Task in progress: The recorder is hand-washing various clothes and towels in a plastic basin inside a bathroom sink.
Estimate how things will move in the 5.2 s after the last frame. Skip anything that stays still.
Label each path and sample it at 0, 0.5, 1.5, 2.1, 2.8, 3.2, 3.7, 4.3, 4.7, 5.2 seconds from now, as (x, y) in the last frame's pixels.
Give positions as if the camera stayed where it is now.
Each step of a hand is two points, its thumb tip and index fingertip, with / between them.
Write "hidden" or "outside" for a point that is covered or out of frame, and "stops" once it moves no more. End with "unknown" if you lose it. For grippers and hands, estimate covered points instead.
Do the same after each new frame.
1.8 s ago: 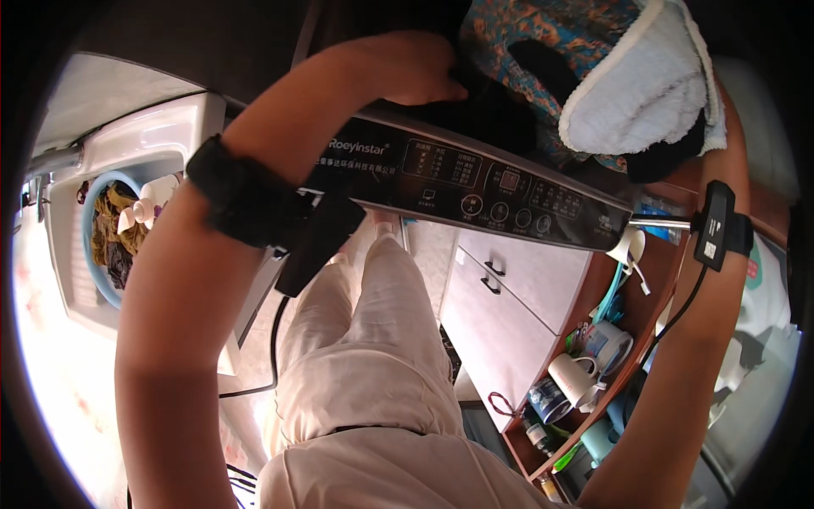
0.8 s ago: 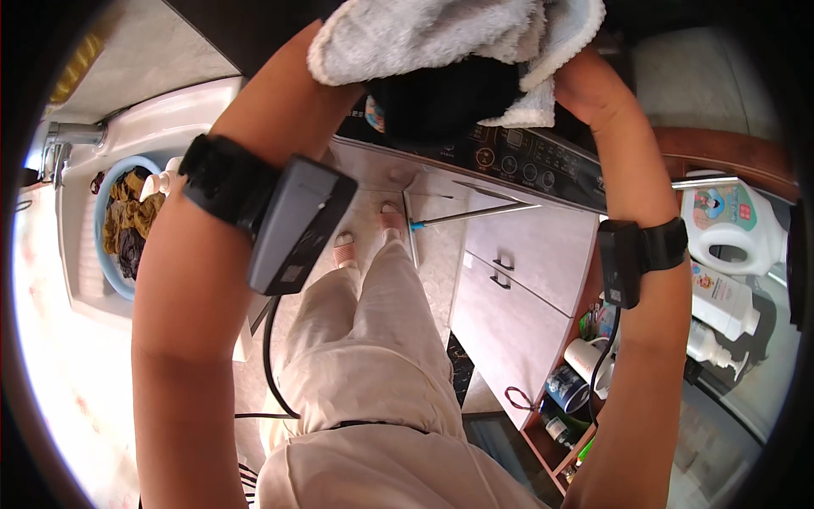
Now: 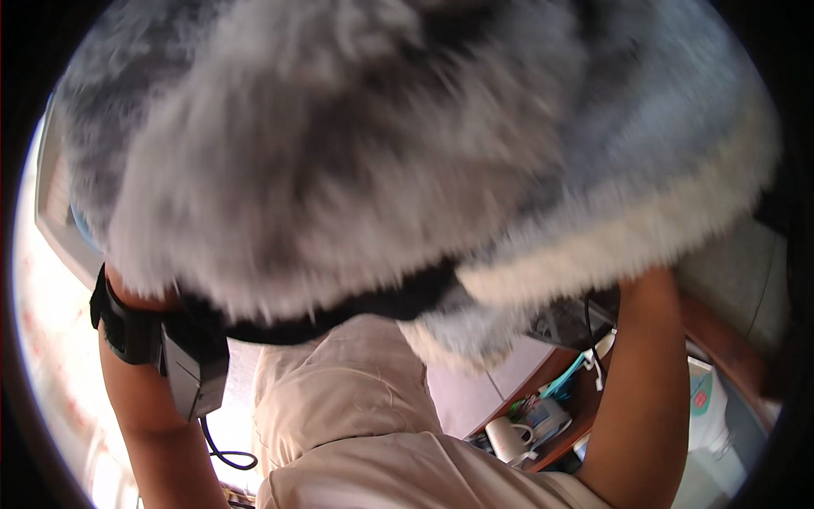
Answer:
teal and orange patterned garment: hidden hidden (324, 24) (53, 229) (225, 384) (143, 352) (47, 327) hidden (47, 168) (58, 165)
white fluffy towel: (382, 153) (378, 179) (468, 124) (292, 354) (129, 346) (83, 334) hidden (49, 188) (69, 191) (69, 191)
blue towel with white trim: hidden hidden (671, 277) hidden hidden hidden hidden (46, 210) (69, 222) (69, 222)
black sock: (350, 312) (371, 300) (466, 245) (380, 370) (177, 316) (114, 328) (57, 327) hidden hidden hidden
left hand: outside (266, 33)/(338, 27) (579, 228)/(655, 199) (276, 423)/(243, 463) (94, 320)/(80, 300) (65, 332)/(55, 316) unknown
right hand: (535, 142)/(526, 133) (520, 126)/(516, 122) (699, 186)/(662, 153) unknown

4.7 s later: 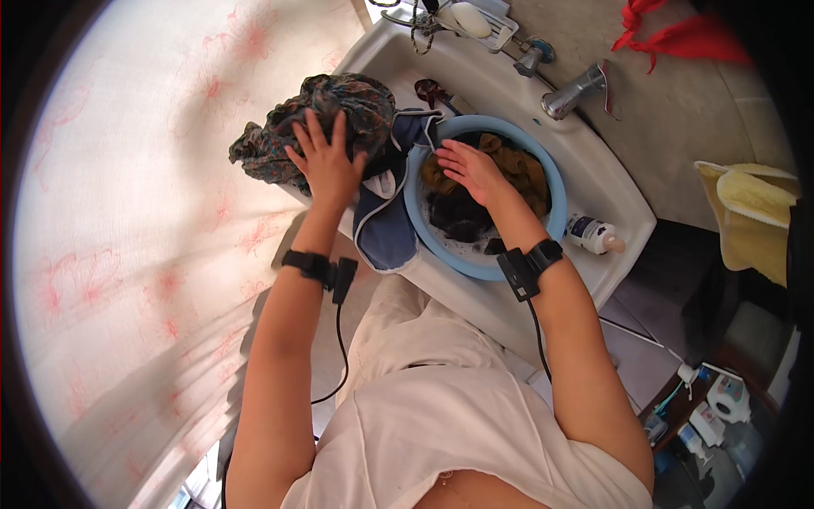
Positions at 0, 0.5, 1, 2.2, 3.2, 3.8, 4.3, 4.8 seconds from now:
teal and orange patterned garment: (318, 125) (322, 132) (359, 135) (378, 156) (382, 161) (388, 164) (383, 160) (416, 174)
white curtain with pink flowers: (146, 242) (146, 242) (146, 242) (146, 242) (156, 174) (174, 189) (162, 195) (208, 182)
left hand: (363, 156)/(344, 111) (374, 176)/(376, 130) (294, 96)/(301, 86) (285, 101)/(268, 83) (298, 142)/(290, 110) (277, 159)/(286, 144) (266, 134)/(268, 118) (277, 123)/(274, 111)
right hand: (452, 143)/(443, 142) (450, 158)/(443, 155) (366, 142)/(403, 122) (440, 124)/(436, 126) (427, 159)/(435, 140) (434, 132)/(438, 140) (435, 161)/(434, 141) (466, 139)/(466, 137)

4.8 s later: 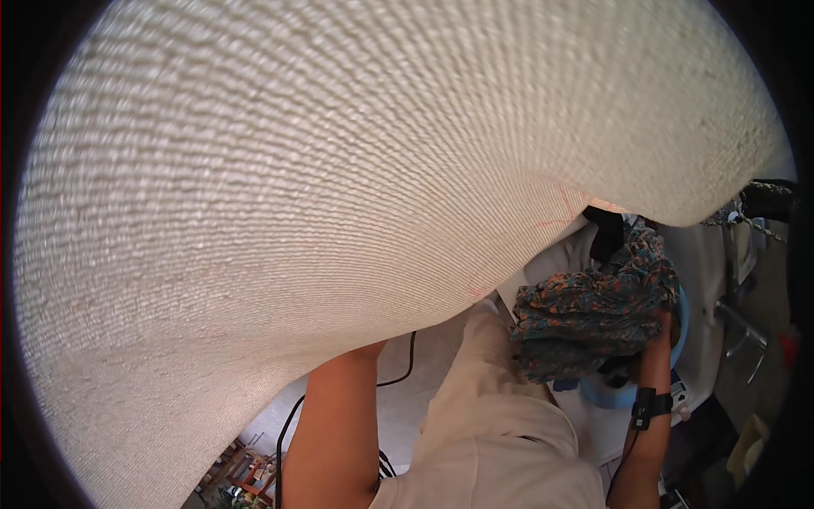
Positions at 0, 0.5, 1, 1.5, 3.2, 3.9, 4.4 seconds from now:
teal and orange patterned garment: (594, 309) (594, 279) (596, 316) stops
white curtain with pink flowers: (293, 191) (247, 215) (355, 220) stops
left hand: (462, 166)/(464, 144) (484, 199)/(491, 171) (448, 272)/(457, 256) (453, 305)/(456, 286) (477, 220)/(477, 209) (483, 225)/(485, 218) (471, 227)/(475, 222)
right hand: (656, 308)/(646, 289) (658, 265)/(645, 252) (644, 308)/(669, 283) (478, 367)/(477, 353) (484, 246)/(489, 235) (496, 254)/(499, 242) (473, 248)/(477, 237)

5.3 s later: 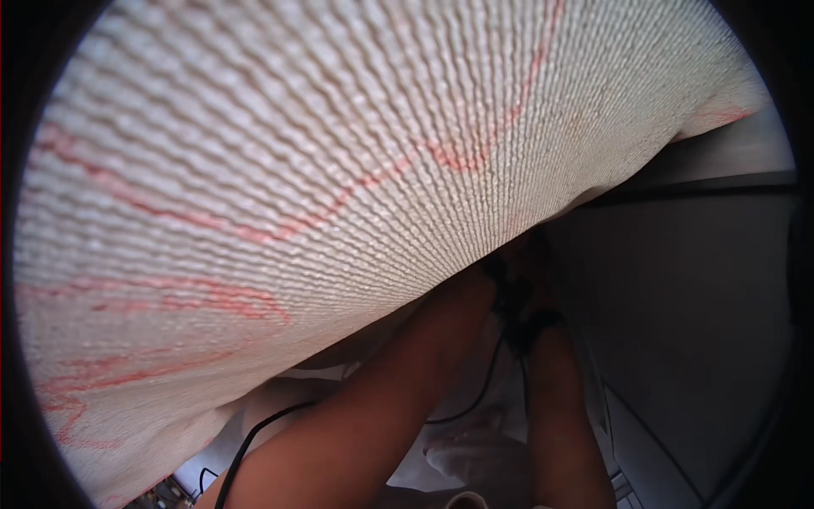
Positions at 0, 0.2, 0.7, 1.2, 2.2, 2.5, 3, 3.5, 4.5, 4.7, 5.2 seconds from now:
blue and cream socks: hidden hidden hidden hidden (535, 359) outside hidden hidden hidden hidden hidden
left hand: (534, 229)/(529, 211) (534, 230)/(531, 211) (532, 233)/(529, 216) (529, 230)/(527, 220) (518, 414)/(528, 418) outside/(416, 505) unknown
right hand: (519, 278)/(523, 261) (520, 280)/(523, 263) (528, 293)/(531, 276) (524, 269)/(524, 256) (532, 314)/(520, 302) (533, 492)/(522, 450) unknown

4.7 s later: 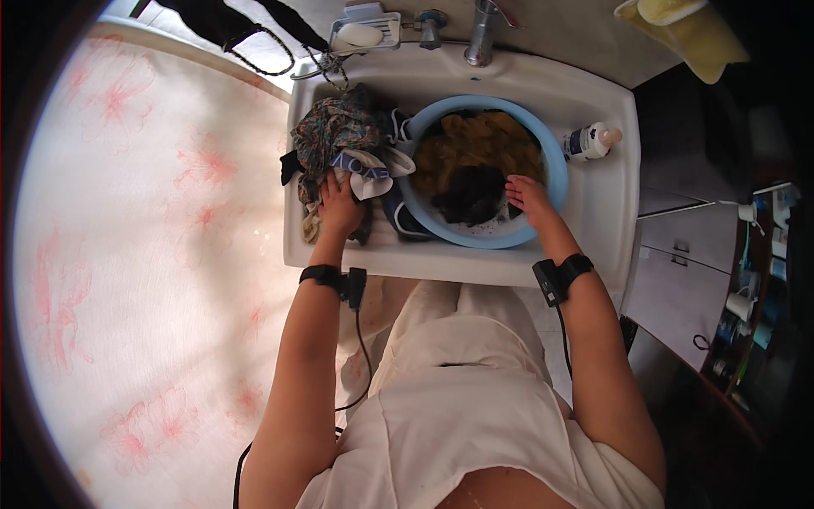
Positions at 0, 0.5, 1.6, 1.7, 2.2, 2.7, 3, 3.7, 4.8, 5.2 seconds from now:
teal and orange patterned garment: (337, 137) (327, 147) (335, 144) (335, 144) (335, 144) (335, 144) (335, 144) (335, 144) (386, 130) (568, 180)
blue and cream socks: (369, 171) (369, 171) (369, 171) (369, 171) (369, 171) (369, 171) (369, 171) (369, 171) (329, 189) (504, 189)
left hand: (358, 204)/(348, 171) (294, 166)/(285, 157) (470, 200)/(473, 156) (475, 208)/(475, 159) (465, 205)/(470, 163) (473, 196)/(470, 174) (474, 208)/(474, 192) (444, 169)/(430, 139) (350, 143)/(342, 115) (550, 186)/(557, 167)
right hand: (512, 177)/(507, 178) (509, 175)/(506, 176) (504, 169)/(509, 144) (496, 180)/(501, 149) (494, 182)/(499, 153) (506, 163)/(512, 166) (495, 179)/(498, 154) (489, 166)/(492, 151) (493, 155)/(496, 144) (594, 168)/(588, 154)

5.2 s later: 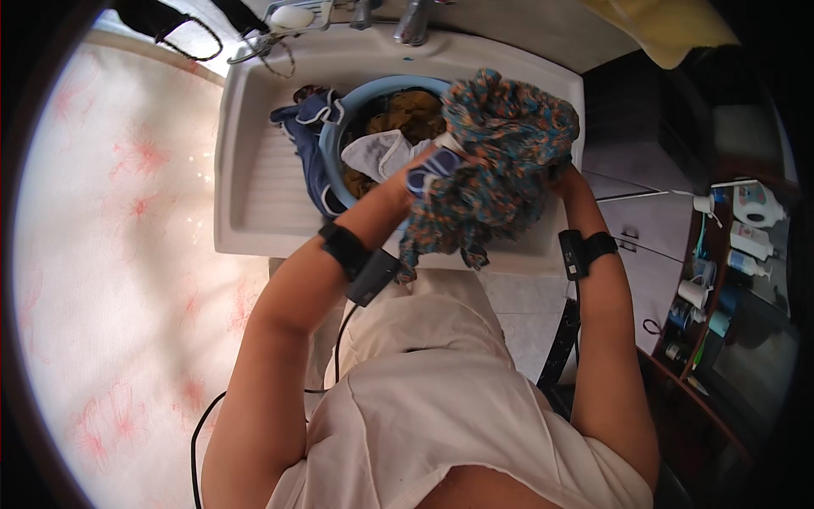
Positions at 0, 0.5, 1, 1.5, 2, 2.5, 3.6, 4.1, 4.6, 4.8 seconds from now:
teal and orange patterned garment: (496, 159) (516, 179) (524, 150) stops
white fluffy towel: (379, 155) (417, 169) (407, 169) (438, 171) (461, 193) (501, 180) (496, 224) (516, 196) stops
blue towel with white trim: (312, 143) (312, 143) (308, 137) (455, 145) (509, 190) (527, 225) (535, 223) (546, 203) stops
blue and cream socks: (434, 169) (477, 234) (477, 234) (477, 234) (477, 234) (477, 234) hidden hidden hidden hidden
mustard yellow garment: (407, 115) (407, 115) (407, 115) (407, 115) (407, 115) (422, 128) (423, 129) (409, 128) (409, 127) (418, 126)
left hand: (477, 165)/(489, 146) (453, 171)/(451, 153) (318, 158)/(304, 152) (509, 205)/(522, 194) (443, 163)/(437, 153) (395, 162)/(392, 132) (401, 172)/(393, 127) (408, 183)/(389, 134) stops
right hand: (536, 150)/(530, 136) (549, 159)/(553, 148) (423, 186)/(413, 168) (508, 172)/(501, 158) (496, 167)/(491, 142) (521, 211)/(527, 199) (501, 197)/(506, 196) (426, 173)/(427, 135) (430, 171)/(428, 133) (461, 161)/(457, 131)

